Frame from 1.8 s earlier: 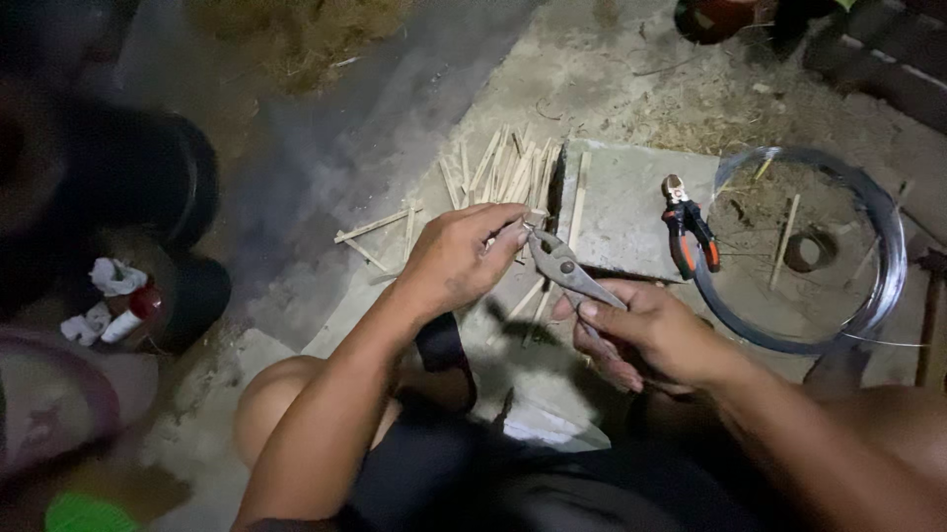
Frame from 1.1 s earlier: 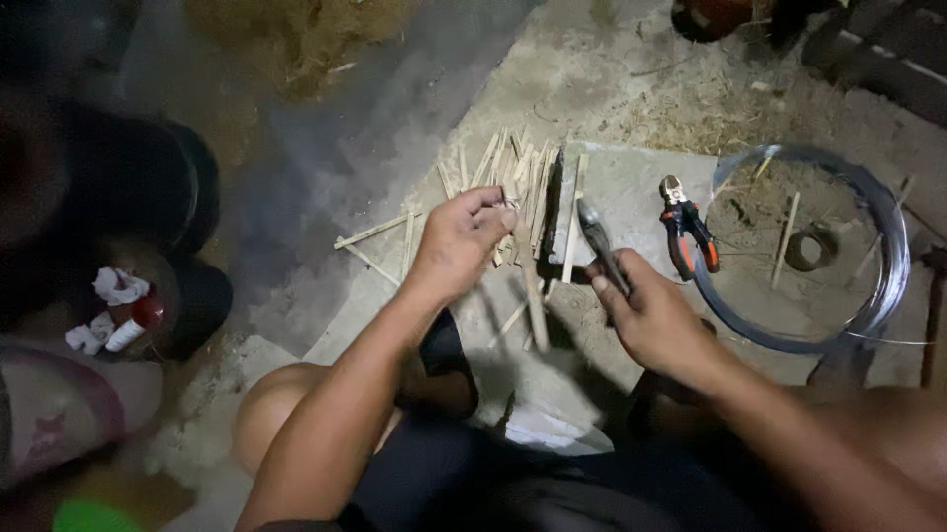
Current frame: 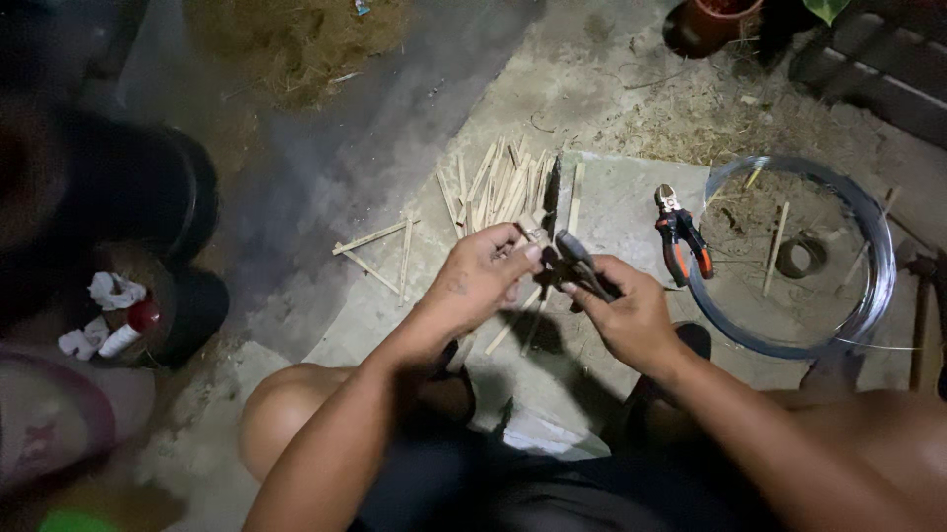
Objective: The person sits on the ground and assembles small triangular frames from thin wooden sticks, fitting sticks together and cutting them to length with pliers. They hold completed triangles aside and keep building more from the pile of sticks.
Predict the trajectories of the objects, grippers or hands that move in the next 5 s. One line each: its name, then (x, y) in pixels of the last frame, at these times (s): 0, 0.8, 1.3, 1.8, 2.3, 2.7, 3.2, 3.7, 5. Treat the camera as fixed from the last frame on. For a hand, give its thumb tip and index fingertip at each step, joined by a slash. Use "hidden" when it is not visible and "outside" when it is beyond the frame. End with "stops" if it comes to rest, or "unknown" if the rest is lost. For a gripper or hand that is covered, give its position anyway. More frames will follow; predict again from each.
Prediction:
grey metal slip-joint pliers: (583, 269) (590, 263) (604, 245) (577, 295) (579, 294) (579, 293) (575, 275) (573, 293) (579, 285)
wired pair of wooden sticks: (539, 244) (546, 242) (538, 254) (534, 230) (540, 236) (537, 237) (539, 244) (535, 224) (539, 226)
left hand: (536, 254)/(541, 257) (528, 246)/(542, 213) (530, 242)/(521, 241) (539, 251)/(545, 242) (545, 256)/(551, 252) (543, 258)/(546, 250) (536, 262)/(523, 259) (537, 246)/(537, 237) (535, 246)/(541, 229)
right hand: (568, 290)/(565, 274) (570, 286)/(570, 277) (591, 269)/(575, 261) (606, 334)/(548, 318) (606, 324)/(555, 322) (598, 319)/(582, 344) (612, 310)/(615, 300) (596, 324)/(550, 313) (593, 311)/(580, 333)

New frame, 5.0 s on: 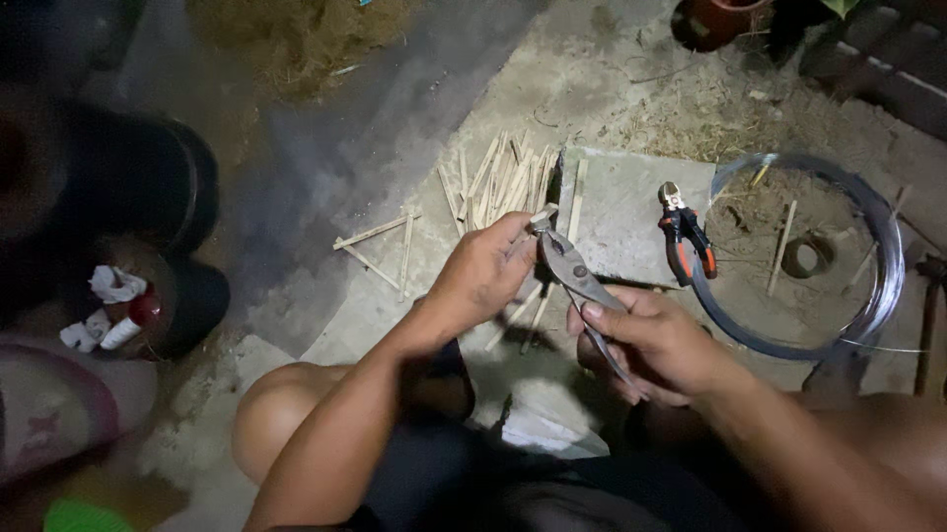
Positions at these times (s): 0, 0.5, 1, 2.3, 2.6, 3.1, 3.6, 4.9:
grey metal slip-joint pliers: (580, 284) (578, 279) (573, 285) (581, 289) (575, 284) (581, 281) (565, 264) (569, 273)
wired pair of wooden sticks: (540, 223) (536, 239) (537, 226) (530, 250) (539, 242) (536, 246) (522, 245) (540, 233)
left hand: (536, 244)/(542, 226) (536, 250)/(525, 242) (538, 241)/(538, 234) (532, 243)/(516, 243) (536, 245)/(526, 245) (536, 246)/(527, 244) (524, 254)/(510, 251) (536, 252)/(521, 252)
right hand: (594, 311)/(581, 332) (584, 314)/(574, 305) (599, 310)/(548, 306) (589, 315)/(561, 301) (598, 308)/(558, 294) (584, 303)/(550, 295) (611, 301)/(590, 255) (575, 291)/(577, 330)

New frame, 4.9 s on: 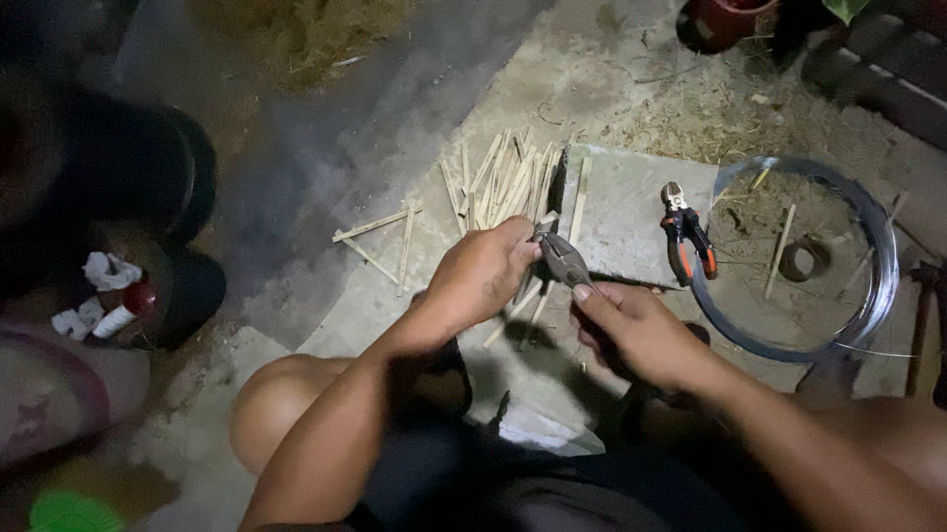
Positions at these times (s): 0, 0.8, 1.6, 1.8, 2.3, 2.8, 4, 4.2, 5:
grey metal slip-joint pliers: (570, 270) (623, 244) stops
orange and black cutting pliers: (684, 229) (684, 229) (678, 224) (680, 225) (614, 229) (566, 278) (568, 278) (567, 271) (599, 262)
wired pair of wooden sticks: (542, 231) (516, 254) (536, 245) (521, 234) (523, 211) (536, 218) (537, 227) (526, 235) (564, 278)
left hand: (538, 249)/(522, 249) (516, 220)/(508, 197) (521, 212)/(533, 212) (521, 213)/(518, 196) (520, 209)/(522, 186) (533, 232)/(535, 204) (537, 241)/(538, 215) (529, 223)/(525, 196) (552, 249)/(561, 258)
right hand: (575, 289)/(576, 328) (620, 263)/(618, 260) (649, 246)/(695, 216) (661, 255)/(705, 223) (647, 247)/(598, 226) (558, 326)/(540, 294) (557, 322)/(548, 304) (550, 308)/(546, 290) (587, 296)/(595, 268)

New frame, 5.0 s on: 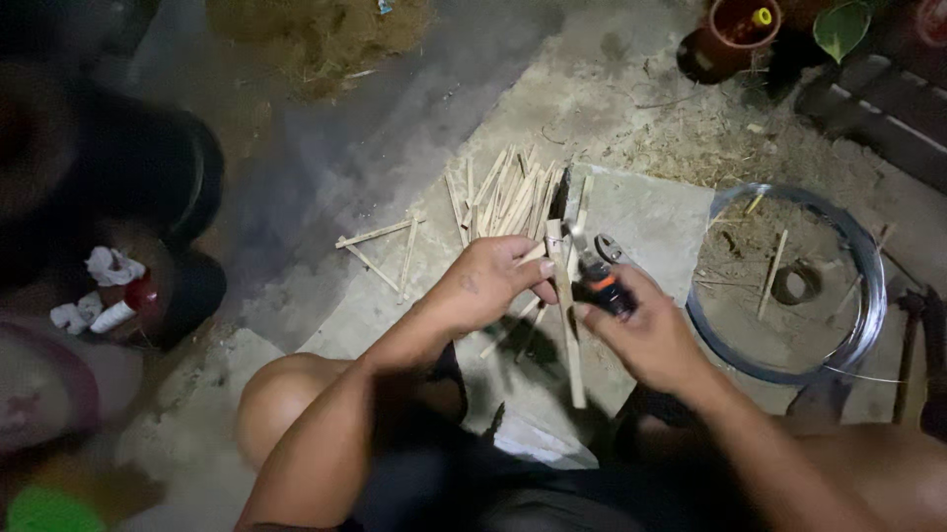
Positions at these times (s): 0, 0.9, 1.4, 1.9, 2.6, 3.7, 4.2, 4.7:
orange and black cutting pliers: (599, 278) (604, 266) (605, 254) (617, 270) (596, 287) (638, 232) (646, 236) (646, 236)
wired pair of wooden sticks: (564, 293) (553, 303) (553, 300) (545, 288) (540, 294) (442, 186) (491, 196) (485, 201)
left hand: (553, 264)/(561, 273) (541, 271)/(544, 283) (544, 261)/(551, 267) (535, 255)/(539, 260) (533, 270)/(534, 279) (393, 166)/(443, 163) (435, 213)/(466, 166) (444, 204)/(479, 174)
right hand: (585, 312)/(593, 285) (611, 303)/(629, 239) (618, 291)/(631, 222) (623, 302)/(618, 252) (611, 315)/(609, 266) (652, 222)/(686, 200) (561, 277)/(587, 263) (557, 268)/(580, 259)

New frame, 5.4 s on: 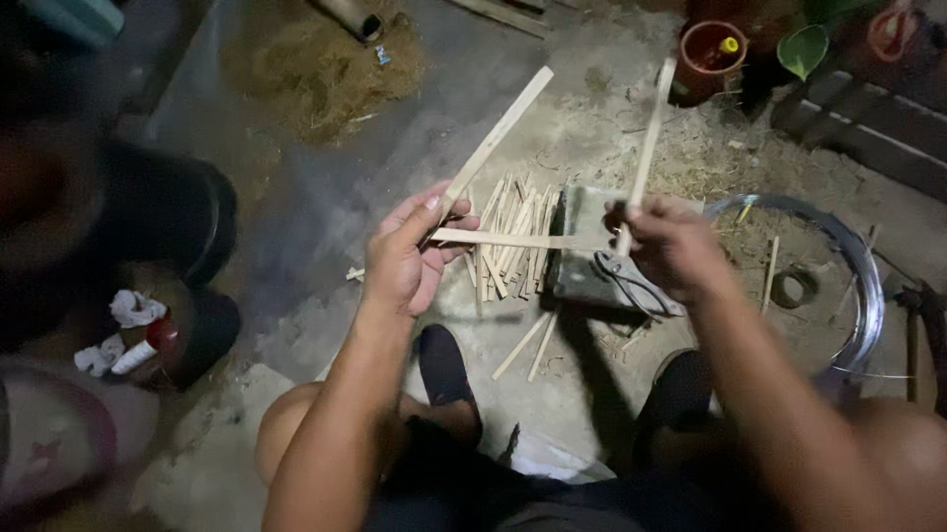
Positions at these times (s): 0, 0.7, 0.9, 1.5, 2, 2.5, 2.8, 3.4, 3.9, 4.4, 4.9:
wired pair of wooden sticks: (476, 207) (455, 331) (456, 332) (442, 328) (448, 329) (447, 330) (448, 329) (444, 332) (443, 333) (444, 332) (449, 325)
single flat wooden stick: (647, 155) (524, 250) (522, 245) (518, 238) (508, 241) stops
left hand: (430, 203)/(450, 189) (489, 217)/(499, 216) (487, 207)/(488, 201) (448, 190)/(448, 174) (462, 197)/(459, 170) (465, 201)/(463, 172) (464, 197)/(458, 167) (458, 198)/(459, 173) (453, 200)/(454, 174) (458, 196)/(461, 190) (466, 202)/(475, 210)
right hand: (631, 215)/(619, 212) (565, 326)/(563, 319) (567, 321)/(562, 321) (577, 324)/(561, 299) (581, 323)/(566, 300) (585, 327)/(571, 303) (585, 324)/(570, 300) (579, 326)/(566, 304) (576, 333)/(568, 307) (579, 327)/(570, 304) (579, 324)/(571, 303)

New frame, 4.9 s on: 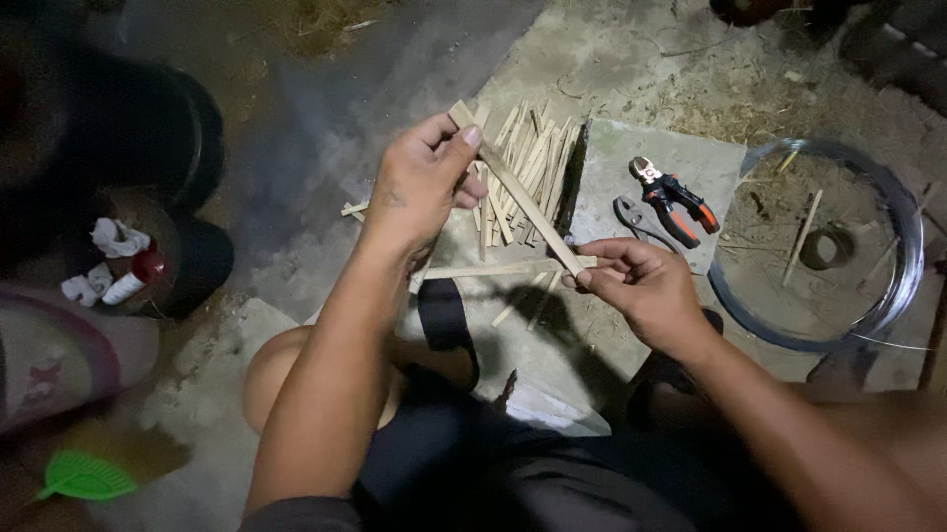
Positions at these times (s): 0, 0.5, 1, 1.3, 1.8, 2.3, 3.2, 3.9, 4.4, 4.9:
wired pair of wooden sticks: (450, 270) (450, 271) (450, 272) (449, 271) (454, 275) (472, 301) (405, 285) (438, 289) (496, 323) (504, 346)
single flat wooden stick: (516, 191) (516, 191) (517, 193) (516, 193) (522, 215) (499, 256) (442, 274) (470, 271) (553, 293) (561, 327)
left hand: (474, 134)/(484, 144) (478, 137)/(482, 142) (479, 140)/(479, 154) (478, 138)/(480, 146) (501, 161)/(501, 171) (492, 226)/(478, 209) (419, 221)/(404, 232) (469, 234)/(457, 225) (556, 240)/(543, 243) (582, 267)/(575, 244)
right hand: (589, 276)/(583, 252) (587, 277)/(578, 251) (584, 279)/(578, 253) (581, 281)/(575, 253) (566, 298)/(560, 276) outside (901, 355)/(895, 358) outside (752, 216)/(746, 141) (587, 258)/(588, 255)

